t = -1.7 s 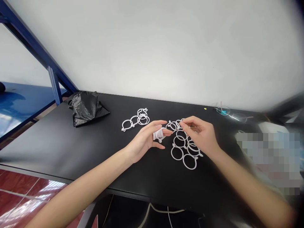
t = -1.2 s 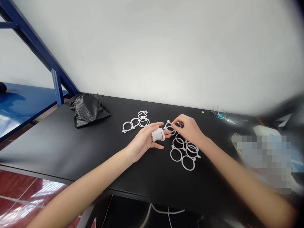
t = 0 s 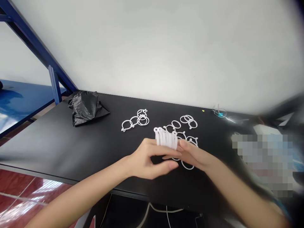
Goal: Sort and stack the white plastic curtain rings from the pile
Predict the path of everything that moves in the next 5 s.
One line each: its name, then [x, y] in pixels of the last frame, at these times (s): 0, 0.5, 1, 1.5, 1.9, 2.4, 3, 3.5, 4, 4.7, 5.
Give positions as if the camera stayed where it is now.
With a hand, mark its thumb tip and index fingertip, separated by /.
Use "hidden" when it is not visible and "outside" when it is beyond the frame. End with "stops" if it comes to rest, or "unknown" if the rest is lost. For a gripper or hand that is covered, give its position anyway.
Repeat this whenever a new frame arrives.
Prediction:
stack of white curtain rings: [166, 139] [175, 151] [171, 147] [172, 145] [169, 138] [167, 139] [165, 144] [167, 142] [170, 141] [164, 148] [161, 147]
left hand: [177, 163]/[185, 157] [184, 190]/[190, 172] [178, 163]/[191, 179] [173, 161]/[155, 167] [172, 151]/[167, 130] [169, 148]/[166, 130] [161, 147]/[169, 138] [165, 141]/[171, 131] [161, 143]/[168, 131] [167, 147]/[169, 131] [172, 151]/[177, 136]
right hand: [178, 141]/[160, 149] [171, 143]/[162, 142] [177, 148]/[158, 142] [176, 156]/[167, 154] [169, 149]/[166, 145] [166, 150]/[169, 137] [160, 163]/[160, 149] [168, 155]/[166, 146] [171, 153]/[165, 142] [165, 157]/[163, 156] [155, 172]/[155, 155]

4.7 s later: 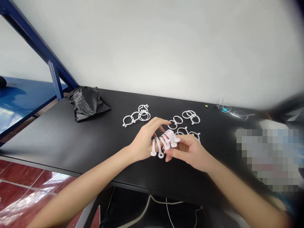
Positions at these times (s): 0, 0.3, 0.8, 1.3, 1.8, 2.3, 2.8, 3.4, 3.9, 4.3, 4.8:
stack of white curtain rings: [165, 142] [163, 142] [166, 145] [163, 145] [164, 145] [166, 146] [166, 147] stops
left hand: [169, 142]/[171, 126] [173, 146]/[179, 131] [173, 151]/[179, 138] [172, 149]/[178, 139] [168, 151]/[174, 140] [168, 155]/[171, 140] [170, 151]/[172, 146] [167, 149]/[179, 136] [165, 148]/[179, 132] [167, 146]/[173, 140] [165, 145]/[168, 142]
right hand: [167, 152]/[164, 151] [156, 166]/[157, 150] [158, 152]/[160, 157] [167, 140]/[160, 156] [158, 167]/[158, 155] [158, 148]/[162, 159] [168, 140]/[160, 160] [166, 141]/[158, 160] [167, 139]/[160, 159] [167, 138]/[158, 156] [169, 137]/[157, 155]

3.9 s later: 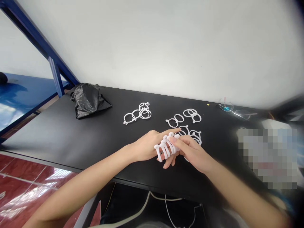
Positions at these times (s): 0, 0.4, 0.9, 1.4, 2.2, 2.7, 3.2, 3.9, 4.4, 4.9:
left hand: [166, 146]/[180, 130] [168, 144]/[174, 139] [166, 143]/[169, 140] [167, 141]/[166, 142] [164, 144]/[164, 143] [168, 151]/[165, 149] [171, 150]/[172, 145] [168, 144]/[170, 138] [167, 146]/[174, 143] [175, 147]/[178, 138]
right hand: [168, 137]/[161, 157] [168, 136]/[159, 154] [170, 135]/[158, 152] [172, 136]/[170, 149] [164, 146]/[165, 152] [165, 151]/[165, 165] [164, 152]/[162, 154] [161, 148]/[162, 150] [163, 146]/[162, 157] [163, 152]/[162, 162]

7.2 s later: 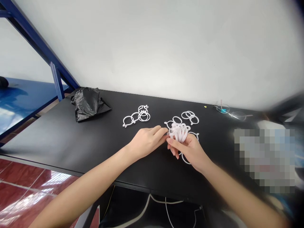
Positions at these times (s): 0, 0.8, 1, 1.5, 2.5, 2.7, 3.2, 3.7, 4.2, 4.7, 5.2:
stack of white curtain rings: [180, 132] [184, 118] [168, 101] [137, 113] stops
stack of white curtain rings: hidden hidden hidden hidden [175, 123] [179, 123] [167, 121] [164, 129] [169, 135] [170, 134] [168, 130]
small bunch of white curtain rings: [190, 117] [190, 117] [190, 117] [190, 117] [190, 117] [193, 121] [196, 124] [178, 138] hidden hidden hidden
left hand: [166, 135]/[163, 134] [167, 131]/[164, 130] [169, 140]/[164, 144] [166, 139]/[160, 145] [166, 126]/[176, 122] [173, 126]/[181, 126] [170, 124]/[171, 115] [169, 119]/[170, 122] [171, 126]/[176, 122] [174, 132]/[177, 122] [172, 126]/[175, 119]
right hand: [166, 141]/[169, 147] [175, 120]/[175, 132] [159, 107]/[161, 114] [141, 119]/[145, 118] [193, 119]/[187, 117] [192, 122]/[191, 123] [193, 123]/[193, 122] [177, 135]/[173, 134] [177, 131]/[175, 130] [177, 132]/[180, 131] [184, 138]/[186, 135]

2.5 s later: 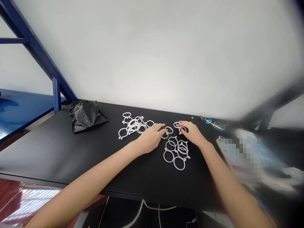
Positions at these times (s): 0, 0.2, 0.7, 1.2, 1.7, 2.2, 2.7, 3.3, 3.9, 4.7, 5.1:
stack of white curtain rings: [167, 132] [170, 132] [160, 131] [157, 137] [161, 143] [162, 141] [160, 138] [157, 139] [152, 132] [165, 144] [166, 143]
small bunch of white curtain rings: [180, 127] [182, 130] [183, 133] [168, 144] hidden hidden hidden hidden hidden hidden hidden
pair of white curtain rings: hidden hidden hidden hidden hidden hidden [173, 146] [171, 139] [167, 140] hidden hidden
left hand: [159, 135]/[167, 131] [165, 135]/[171, 135] [162, 133]/[163, 125] [161, 129]/[162, 131] [162, 134]/[167, 131] [165, 139]/[168, 131] [163, 135]/[166, 129] [159, 134]/[164, 128] [159, 129]/[159, 129] [165, 135]/[174, 132] [158, 128]/[177, 142]
right hand: [182, 129]/[177, 127] [181, 131]/[181, 132] [181, 132]/[181, 131] [168, 143]/[164, 141] [167, 138]/[166, 138] [168, 140]/[170, 139] [174, 145]/[176, 143] [171, 136]/[171, 136] [168, 141]/[169, 137] [169, 139]/[169, 139] [173, 135]/[168, 132]

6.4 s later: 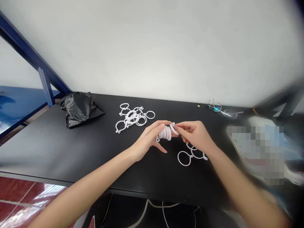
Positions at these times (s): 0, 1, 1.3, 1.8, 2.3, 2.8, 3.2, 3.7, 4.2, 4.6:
stack of white curtain rings: [165, 132] [165, 133] [170, 133] [167, 134] [170, 142] [174, 145] [174, 141] [178, 134] [170, 145] [169, 146]
white curtain ring: [184, 158] [177, 148] [177, 148] [177, 148] [177, 148] [177, 148] [177, 148] [177, 148] hidden hidden
left hand: [165, 124]/[174, 124] [156, 117]/[175, 124] [151, 117]/[180, 122] [145, 112]/[178, 126] [182, 197]/[191, 161] [186, 194]/[186, 166] [174, 158]/[171, 158] [164, 128]/[159, 135] [177, 143]/[178, 159] [176, 150]/[176, 158]
right hand: [173, 128]/[171, 131] [176, 145]/[179, 141] [167, 145]/[173, 114] [170, 149]/[164, 126] [171, 142]/[155, 140] [165, 135]/[159, 140] [167, 128]/[163, 133] [176, 121]/[172, 124] [163, 137]/[157, 138] [163, 138]/[156, 139]

